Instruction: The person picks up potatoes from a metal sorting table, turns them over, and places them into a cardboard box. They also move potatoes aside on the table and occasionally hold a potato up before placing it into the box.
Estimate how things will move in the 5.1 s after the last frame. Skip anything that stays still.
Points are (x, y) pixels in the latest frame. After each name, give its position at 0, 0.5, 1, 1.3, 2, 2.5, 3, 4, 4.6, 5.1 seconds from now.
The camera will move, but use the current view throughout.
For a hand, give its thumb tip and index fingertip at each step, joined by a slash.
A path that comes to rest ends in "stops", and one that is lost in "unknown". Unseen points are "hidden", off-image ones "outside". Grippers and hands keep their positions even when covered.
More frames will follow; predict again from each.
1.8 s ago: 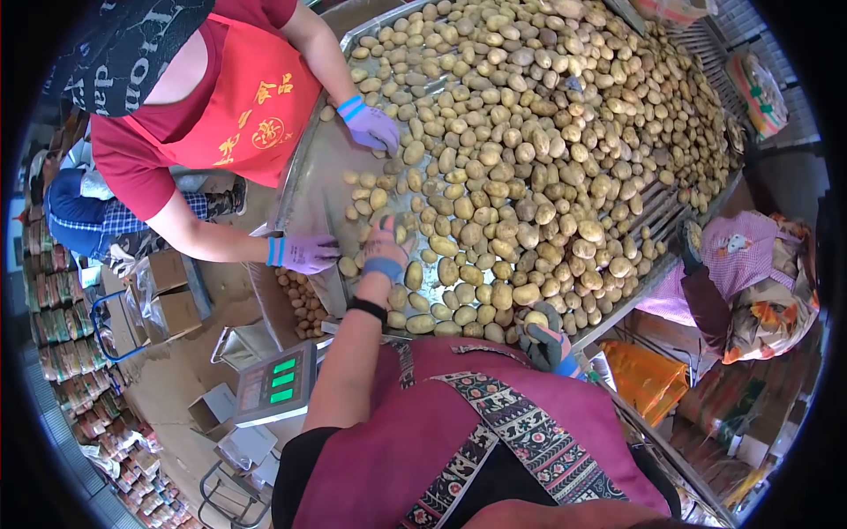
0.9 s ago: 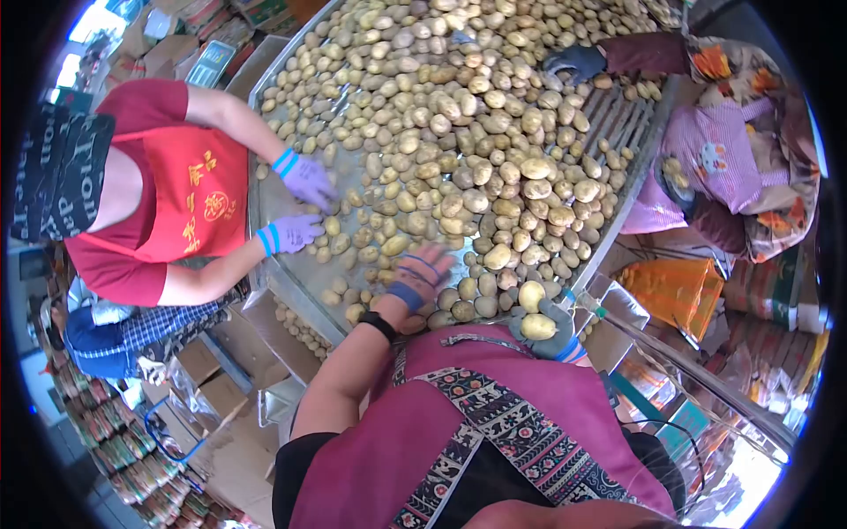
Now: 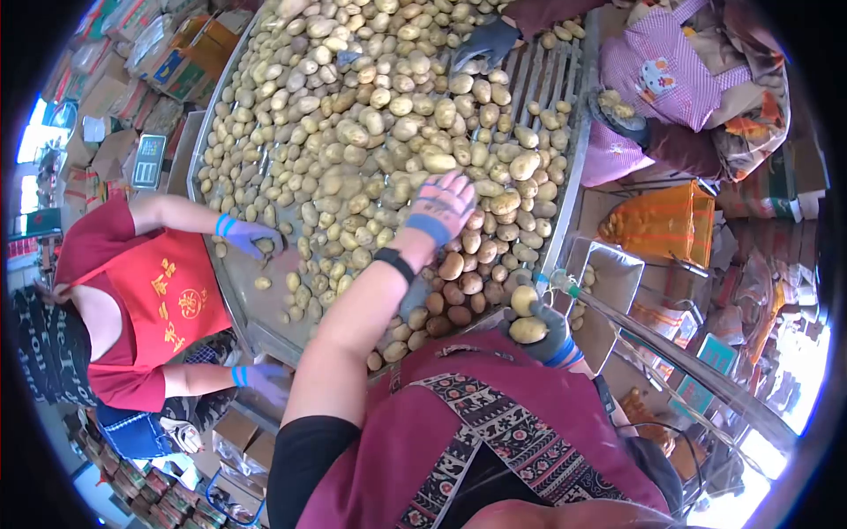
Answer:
pale yellow oval potato: (527, 329) (499, 309) (460, 325) (456, 357) (472, 417) (456, 419) hidden hidden hidden hidden
smooth yellow potato: (524, 300) (516, 284) (535, 310) (535, 340) (536, 413) (534, 385) (524, 358) (508, 316) (513, 319) (510, 324)
left hand: (471, 210)/(471, 187) (509, 318)/(501, 281) (446, 304)/(467, 296) (468, 351)/(472, 326) (483, 401)/(499, 376) (479, 407)/(484, 362) (443, 415)/(458, 386) (391, 273)/(384, 251) (428, 282)/(427, 255) (449, 283)/(450, 258)
right hand: (537, 303)/(517, 298) (541, 282)/(506, 275) (566, 303)/(519, 299) (562, 338)/(526, 326) (526, 426)/(551, 391) (566, 389)/(512, 381) (460, 366)/(445, 351) (516, 311)/(495, 303) (509, 316)/(503, 311) (499, 330)/(499, 320)

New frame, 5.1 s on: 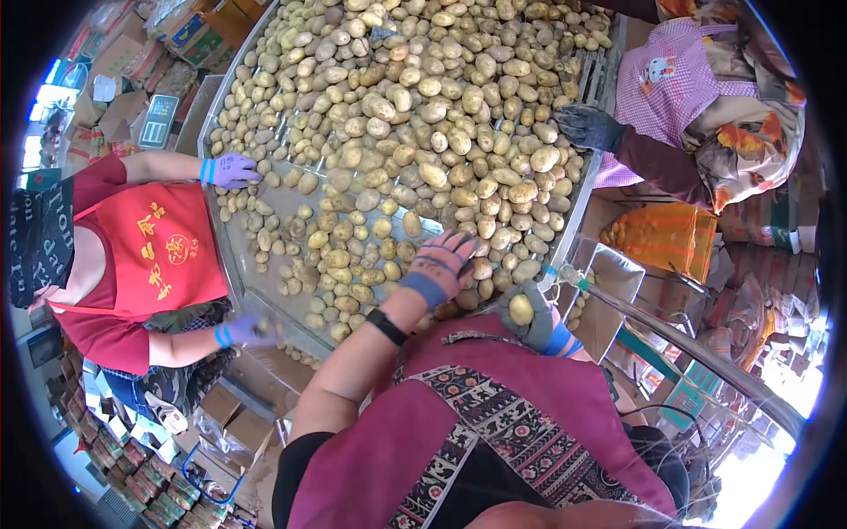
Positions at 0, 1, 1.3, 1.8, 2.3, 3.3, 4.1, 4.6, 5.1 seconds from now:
smooth yellow potato: (521, 309) (502, 301) (509, 308) (503, 335) (538, 374) (531, 372) (398, 349) (430, 319) (479, 299)
tan oval potato: hidden (486, 269) (493, 271) (489, 297) (538, 342) (518, 342) (363, 334) (409, 293) (485, 257)
large pale yellow potato: hidden hidden (419, 260) (445, 326) (506, 358) (489, 366) outside hidden hidden
left hand: (463, 264)/(466, 240) (415, 301)/(433, 269) (425, 276)/(427, 255) (469, 356)/(461, 299) (510, 383)/(521, 334) (480, 370)/(506, 345) outside (269, 483)/(236, 481) (460, 322)/(463, 289)
right hand: (510, 315)/(511, 304) (500, 266)/(479, 264) (511, 258)/(476, 261) (514, 288)/(464, 275) (555, 338)/(521, 334) (540, 341)/(510, 341) (368, 335)/(359, 332) (416, 321)/(405, 289) (483, 279)/(482, 266)

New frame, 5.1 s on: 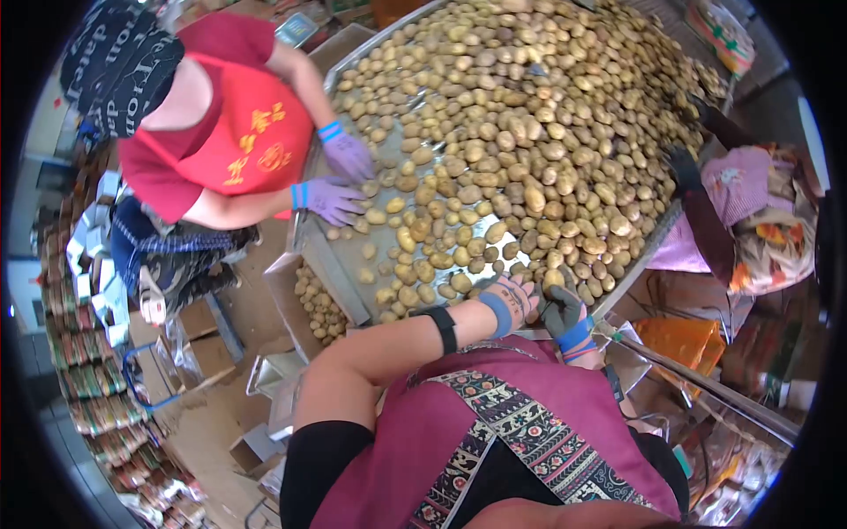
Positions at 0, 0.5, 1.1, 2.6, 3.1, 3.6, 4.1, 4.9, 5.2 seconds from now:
smooth yellow potato: (539, 311) (574, 312) (581, 311) (569, 319) (574, 317) (563, 303) (563, 301) (562, 345) (575, 339)
left hand: (515, 324)/(527, 299) (465, 235)/(461, 214) (525, 231)/(525, 211) (477, 203)/(471, 179) (512, 229)/(517, 204) (504, 157)/(510, 133) (518, 176)/(518, 146) (489, 233)/(492, 205) (521, 260)/(515, 240)
right hand: (544, 299)/(548, 287) (580, 311)/(577, 298) (591, 312)/(578, 302) (566, 326)/(565, 315) (592, 305)/(567, 305) (572, 298)/(562, 296) (570, 301)/(562, 289) (581, 312)/(571, 297) (601, 302)/(572, 285)

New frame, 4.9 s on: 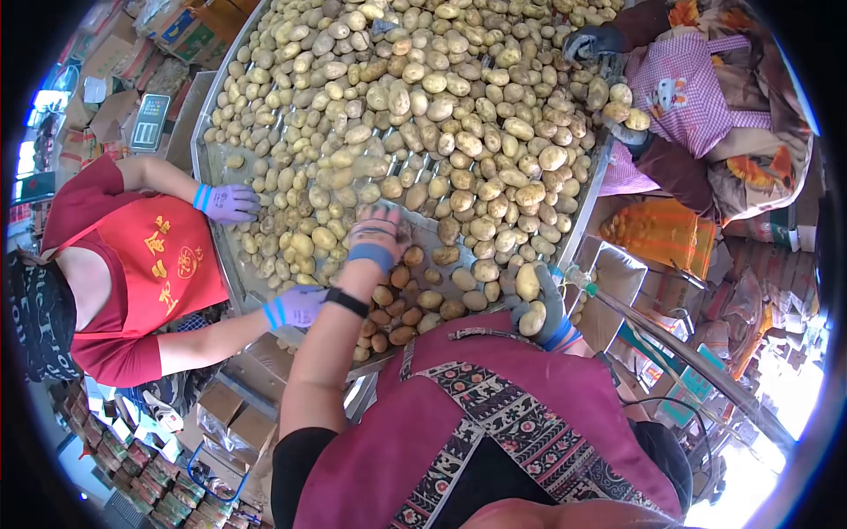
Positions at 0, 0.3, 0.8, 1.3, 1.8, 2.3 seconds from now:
smooth yellow potato: (532, 319) (538, 323) (530, 327) (579, 371) hidden hidden
oblong yellow potato: (528, 282) (534, 286) (538, 292) (587, 333) (686, 329) hidden
round brownish potato: hidden hidden (512, 308) (561, 353) (580, 332) (593, 318)
left hand: (406, 236)/(396, 204) (447, 257)/(436, 232) (455, 273)/(444, 246) (481, 309)/(473, 280) (489, 341)/(492, 319) (458, 310)/(445, 281)
right hand: (541, 273)/(523, 266) (556, 269)/(513, 265) (559, 275)/(524, 277) (611, 329)/(576, 318) (704, 332)/(694, 317) (598, 323)/(590, 312)

